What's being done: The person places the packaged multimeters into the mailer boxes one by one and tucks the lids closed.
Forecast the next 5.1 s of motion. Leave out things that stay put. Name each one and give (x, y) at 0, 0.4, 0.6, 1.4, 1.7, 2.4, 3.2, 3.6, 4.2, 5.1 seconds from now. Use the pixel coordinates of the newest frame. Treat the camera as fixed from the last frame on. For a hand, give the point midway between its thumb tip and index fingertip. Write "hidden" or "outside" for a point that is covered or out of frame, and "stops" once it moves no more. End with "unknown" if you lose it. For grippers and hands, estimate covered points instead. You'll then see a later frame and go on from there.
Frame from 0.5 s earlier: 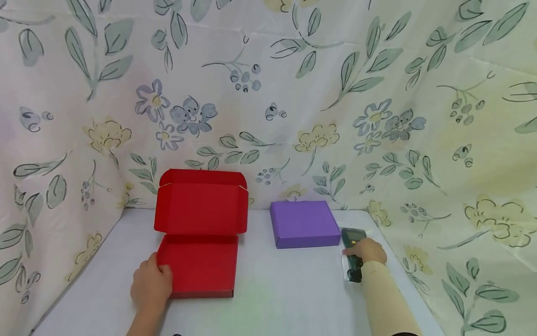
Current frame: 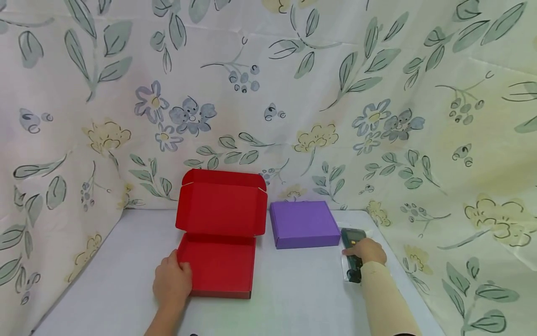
red mailer box: (219, 238) (230, 237) (234, 237) (241, 237) stops
multimeter in plastic bag: (354, 249) (354, 250) (354, 250) (354, 251) (355, 255) (361, 271) (366, 262) (363, 258) (351, 257) (327, 255)
left hand: (176, 260) (187, 257) (193, 257) (206, 261) stops
right hand: (354, 254) (355, 254) (355, 255) (355, 255) (356, 258) (363, 274) (368, 264) (366, 261) (353, 258) (332, 256)

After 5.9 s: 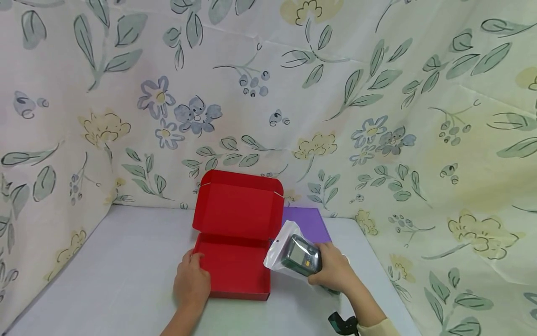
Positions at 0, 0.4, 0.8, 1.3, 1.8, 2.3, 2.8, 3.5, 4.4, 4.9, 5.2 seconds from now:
multimeter in plastic bag: (309, 262) (301, 265) (291, 267) (280, 265) (268, 264) (256, 263) (247, 263) (236, 261) (232, 266) stops
right hand: (311, 264) (302, 266) (291, 266) (279, 265) (266, 265) (254, 266) (244, 265) (232, 263) (228, 267) stops

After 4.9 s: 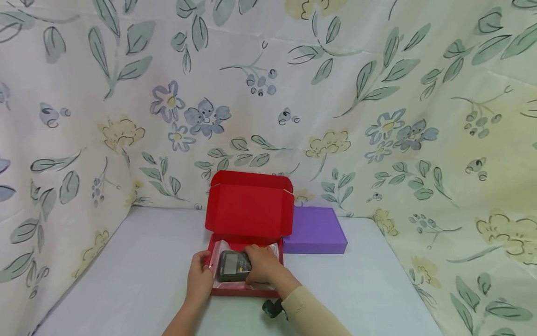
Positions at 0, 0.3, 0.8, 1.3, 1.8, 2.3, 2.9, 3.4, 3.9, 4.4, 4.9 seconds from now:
red mailer box: (247, 237) (247, 237) (247, 238) (248, 239) (248, 239) (248, 239) (247, 239) (246, 243) (245, 255) (244, 264) (243, 266)
left hand: (207, 260) (207, 260) (204, 249) (202, 213) (212, 210) (216, 212) (211, 215) (204, 219) (198, 229) (197, 237) (200, 248)
right hand: (242, 270) (242, 271) (244, 255) (292, 218) (284, 221) (277, 222) (280, 228) (284, 238) (289, 244) (293, 246) (292, 248)

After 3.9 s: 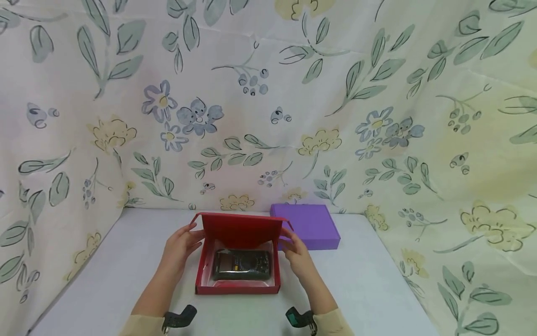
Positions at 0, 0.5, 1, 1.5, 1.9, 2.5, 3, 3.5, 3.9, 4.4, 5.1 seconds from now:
red mailer box: (240, 253) (239, 262) (238, 264) (238, 265) (238, 265) (238, 267) stops
left hand: (192, 228) (191, 236) (194, 247) (198, 255) (199, 258) (194, 262) (196, 291) (196, 292) (196, 297) (195, 285) (203, 294)
right hand: (283, 241) (287, 243) (286, 245) (281, 251) (280, 255) (281, 256) (279, 290) (275, 295) (276, 296) (281, 279) (273, 289)

